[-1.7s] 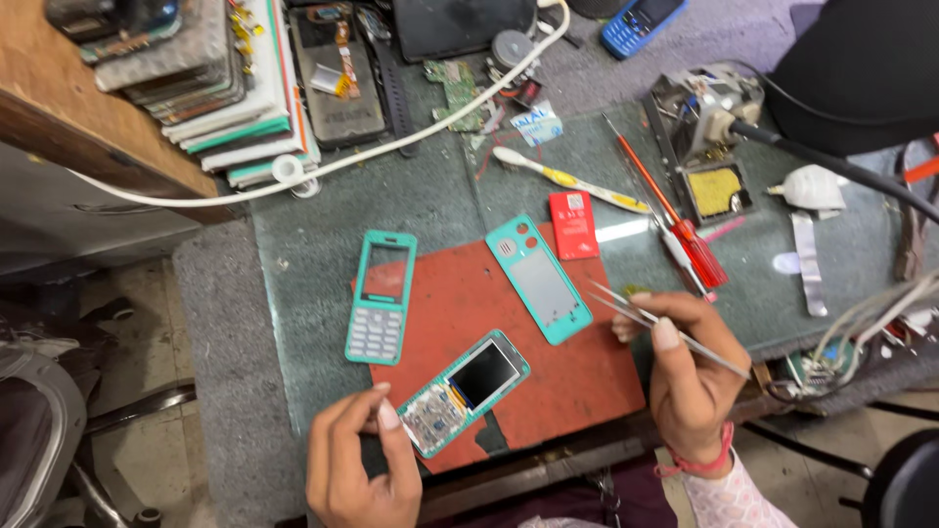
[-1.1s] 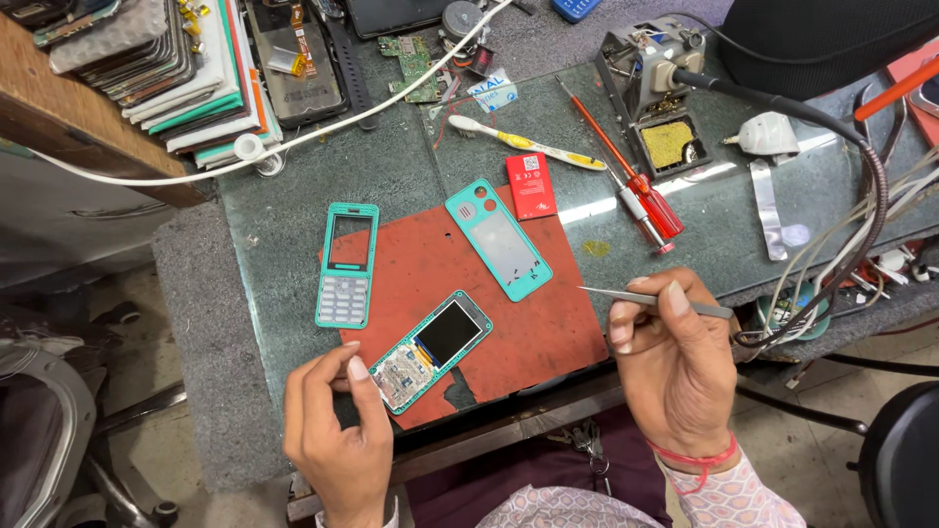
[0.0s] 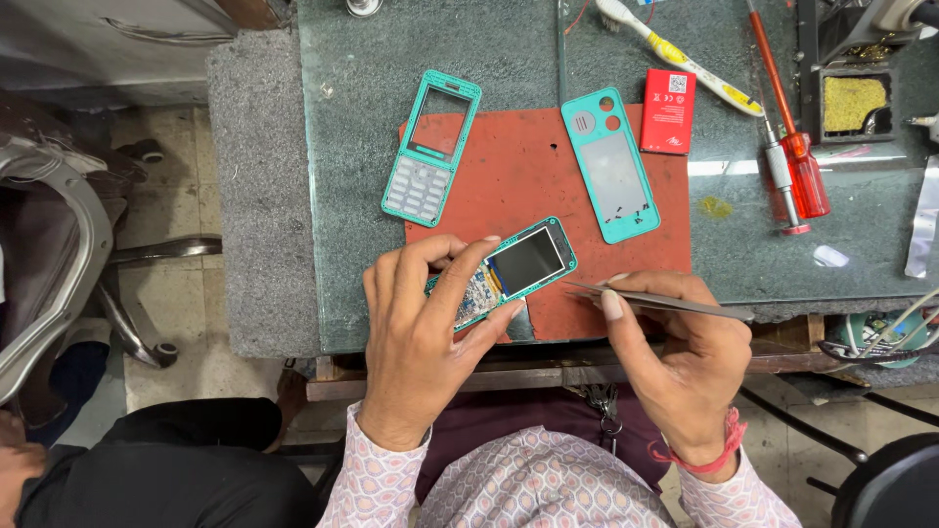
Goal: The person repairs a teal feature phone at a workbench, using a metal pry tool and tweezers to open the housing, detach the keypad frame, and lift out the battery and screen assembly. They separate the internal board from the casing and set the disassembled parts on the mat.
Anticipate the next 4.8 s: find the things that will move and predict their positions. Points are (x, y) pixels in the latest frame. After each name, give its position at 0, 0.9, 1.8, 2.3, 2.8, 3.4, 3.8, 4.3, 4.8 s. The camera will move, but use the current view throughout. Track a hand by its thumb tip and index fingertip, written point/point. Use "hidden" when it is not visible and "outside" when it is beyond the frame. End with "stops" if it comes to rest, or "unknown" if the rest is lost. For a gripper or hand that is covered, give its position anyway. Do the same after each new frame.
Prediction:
teal phone body with screen and circuit board: (502, 274) (504, 272) (523, 304) (529, 303) (524, 304) (524, 301) (517, 303) (516, 313) (523, 314)
metal tweezers: (660, 302) (628, 297) (651, 367) (655, 368) (703, 369) (678, 279) (648, 296) (648, 236) (639, 218)
left hand: (517, 311)/(488, 239) (515, 302)/(493, 241) (538, 339)/(502, 274) (542, 340)/(510, 270) (536, 342)/(513, 270) (538, 339)/(527, 267) (533, 340)/(521, 268) (532, 348)/(526, 279) (538, 347)/(536, 278)
right hand: (612, 299)/(625, 281) (589, 289)/(598, 275) (610, 345)/(622, 328) (615, 344)/(629, 330) (657, 344)/(679, 335) (636, 278)/(661, 257) (620, 284)/(635, 270) (622, 254)/(637, 236) (628, 230)/(630, 219)

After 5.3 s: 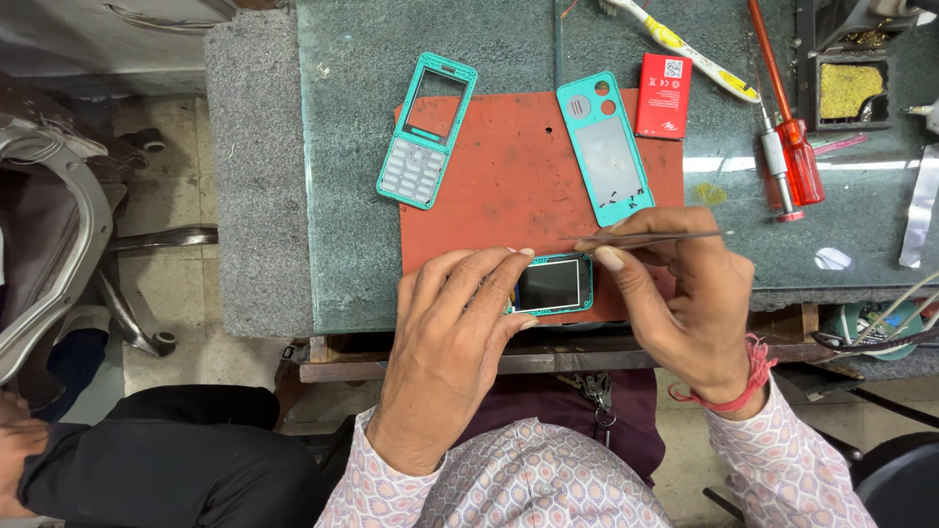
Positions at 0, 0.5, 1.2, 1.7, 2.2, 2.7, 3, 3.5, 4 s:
teal phone body with screen and circuit board: (515, 287) (513, 289) (516, 294) (525, 287) (523, 288) (523, 288) (524, 292) (530, 315) (559, 311)
metal tweezers: (643, 238) (628, 233) (623, 177) (690, 278) (680, 313) (680, 287) (703, 267) (714, 285) (740, 342)
left hand: (532, 324)/(525, 249) (531, 322)/(523, 253) (531, 327)/(528, 256) (540, 328)/(533, 251) (538, 329)/(528, 252) (539, 330)/(529, 252) (543, 330)/(532, 251) (560, 351)/(555, 266) (585, 337)/(573, 262)
right hand: (612, 246)/(633, 225) (600, 242)/(619, 227) (594, 212)/(599, 207) (650, 276)/(672, 262) (637, 299)/(660, 281) (650, 285)/(670, 268) (671, 271)/(680, 253) (689, 290)/(691, 277) (685, 322)/(724, 301)

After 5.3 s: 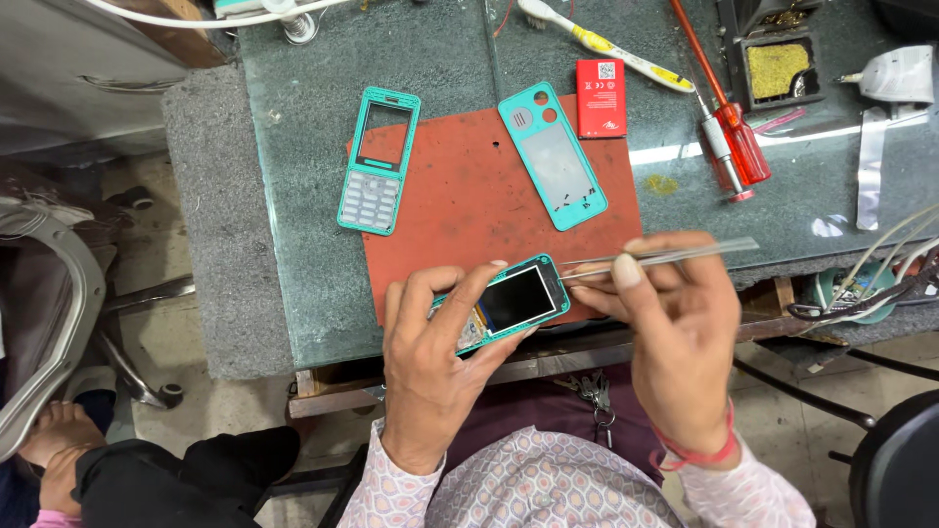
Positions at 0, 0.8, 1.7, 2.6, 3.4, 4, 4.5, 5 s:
teal phone body with screen and circuit board: (491, 308) (492, 288) (489, 292) (492, 289) (493, 286) stops
metal tweezers: (657, 260) (647, 320) (618, 331) (630, 314) (620, 342) (584, 353) (668, 333) (637, 277)
left hand: (524, 329)/(497, 263) (515, 324)/(477, 250) (510, 321)/(475, 258) (510, 320)/(477, 252) (510, 317)/(477, 250) (516, 318)/(489, 252) stops
right hand: (627, 266)/(633, 251) (598, 315)/(608, 291) (577, 315)/(584, 299) (588, 304)/(590, 289) (581, 317)/(581, 302) (571, 324)/(558, 319) (627, 311)/(651, 297) (608, 269)/(625, 252)

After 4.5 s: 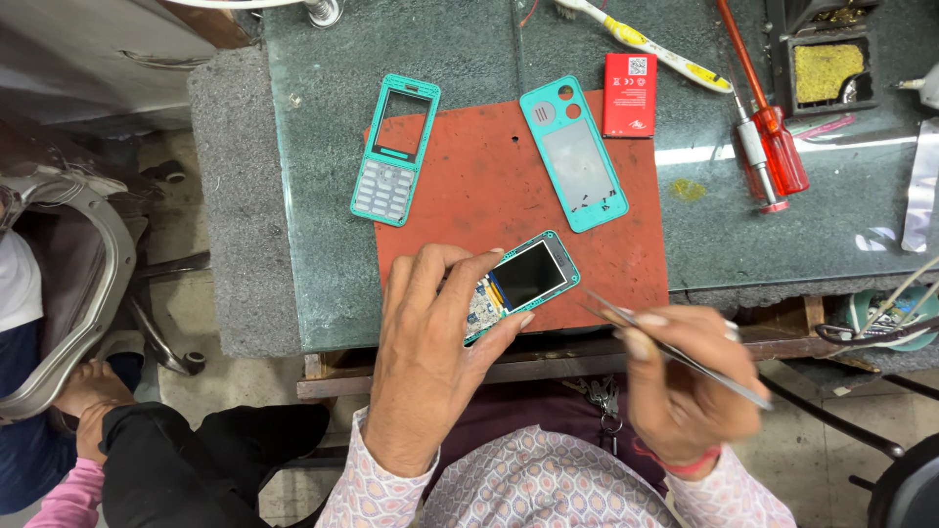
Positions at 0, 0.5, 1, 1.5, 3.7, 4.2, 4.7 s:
teal phone body with screen and circuit board: (508, 289) (504, 288) (500, 285) (497, 304) (468, 328) (471, 327) (471, 317)
metal tweezers: (676, 352) (649, 290) (660, 247) (668, 253) hidden hidden outside
left hand: (522, 318)/(495, 250) (522, 317)/(492, 250) (521, 317)/(489, 249) (534, 330)/(503, 253) (409, 289)/(538, 271) (411, 283)/(544, 273) (446, 306)/(512, 249)
right hand: (635, 325)/(661, 313) (619, 280)/(638, 263) (636, 240)/(644, 231) (654, 253)/(653, 244) unknown

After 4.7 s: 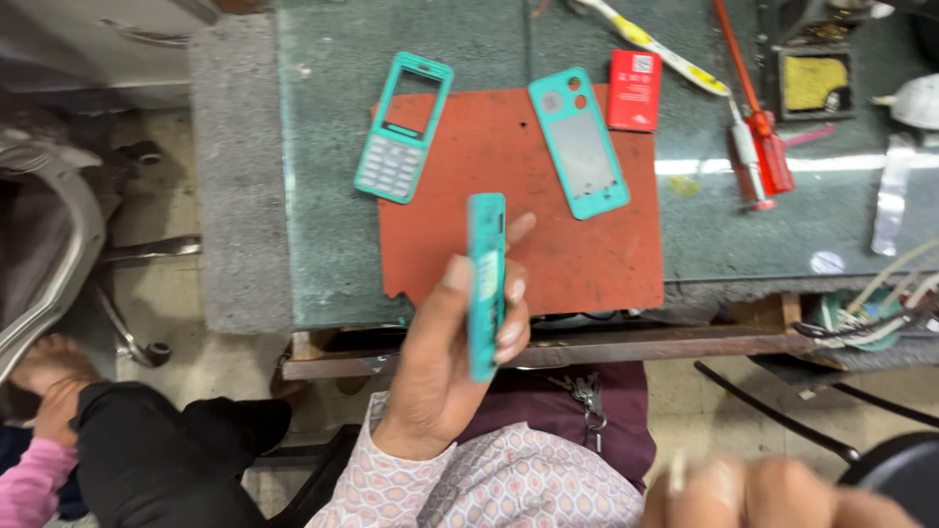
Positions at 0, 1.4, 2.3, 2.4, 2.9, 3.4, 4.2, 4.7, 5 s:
teal phone body with screen and circuit board: (486, 286) (564, 261) (545, 283) (546, 286) (558, 297) (568, 298) (566, 303) (558, 302) (556, 299)
metal tweezers: (678, 472) (679, 332) (742, 309) (753, 307) (768, 306) (782, 330) (730, 410) (774, 321) (776, 334)
left hand: (466, 269)/(526, 223) (501, 295)/(546, 244) (534, 328)/(527, 236) (535, 328)/(528, 236) (536, 332)/(526, 250) (541, 336)/(535, 257) (533, 342)/(534, 275) (517, 331)/(534, 275) (517, 329)/(534, 270)
right hand: outside (626, 292)/(647, 265) (677, 301)/(713, 284) (685, 296)/(723, 283) (683, 276)/(730, 278) (685, 271)/(733, 269) (666, 292)/(699, 301) (677, 299)/(710, 283) (668, 295)/(691, 282)

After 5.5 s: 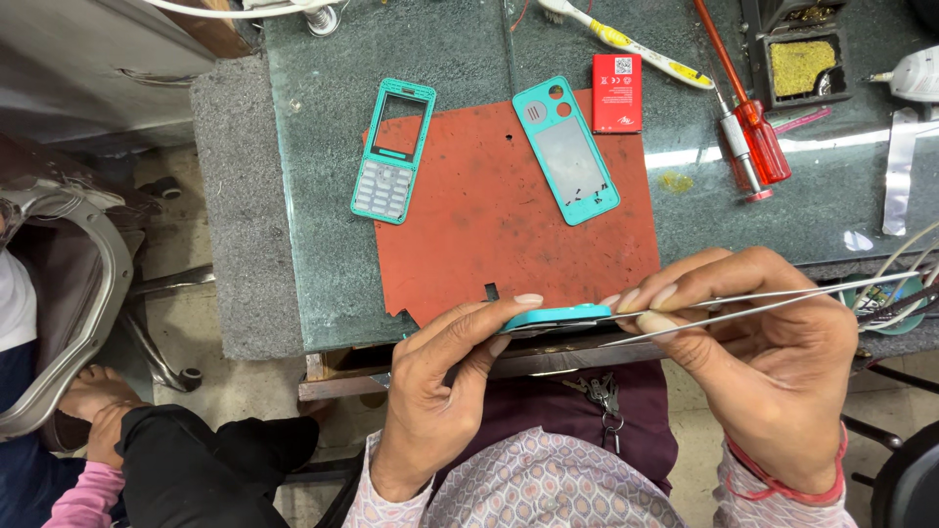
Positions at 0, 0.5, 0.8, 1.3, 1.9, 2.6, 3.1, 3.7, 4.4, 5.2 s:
teal phone body with screen and circuit board: (555, 318) (544, 274) (512, 279) (506, 280) (513, 274) stops
metal tweezers: (751, 305) (748, 338) (704, 349) (699, 313) (691, 313) (687, 357) (683, 353) (688, 312) (678, 315) (667, 351)
left hand: (503, 338)/(527, 295) (480, 280)/(520, 217) (491, 295)/(489, 299) (510, 300)/(508, 305) (523, 292)/(526, 291) (521, 293)/(529, 292) (518, 296)/(528, 295) (523, 299)/(530, 303) (525, 300)/(532, 298) (514, 308)/(527, 294)
right hand: (655, 322)/(671, 313) (630, 299)/(644, 286) (595, 307)/(604, 295) (596, 303)/(607, 292) (595, 300)/(611, 288) (606, 315)/(615, 308) (601, 310)/(610, 304) (595, 316)/(607, 303) (588, 313)/(604, 298) (581, 315)/(599, 302)

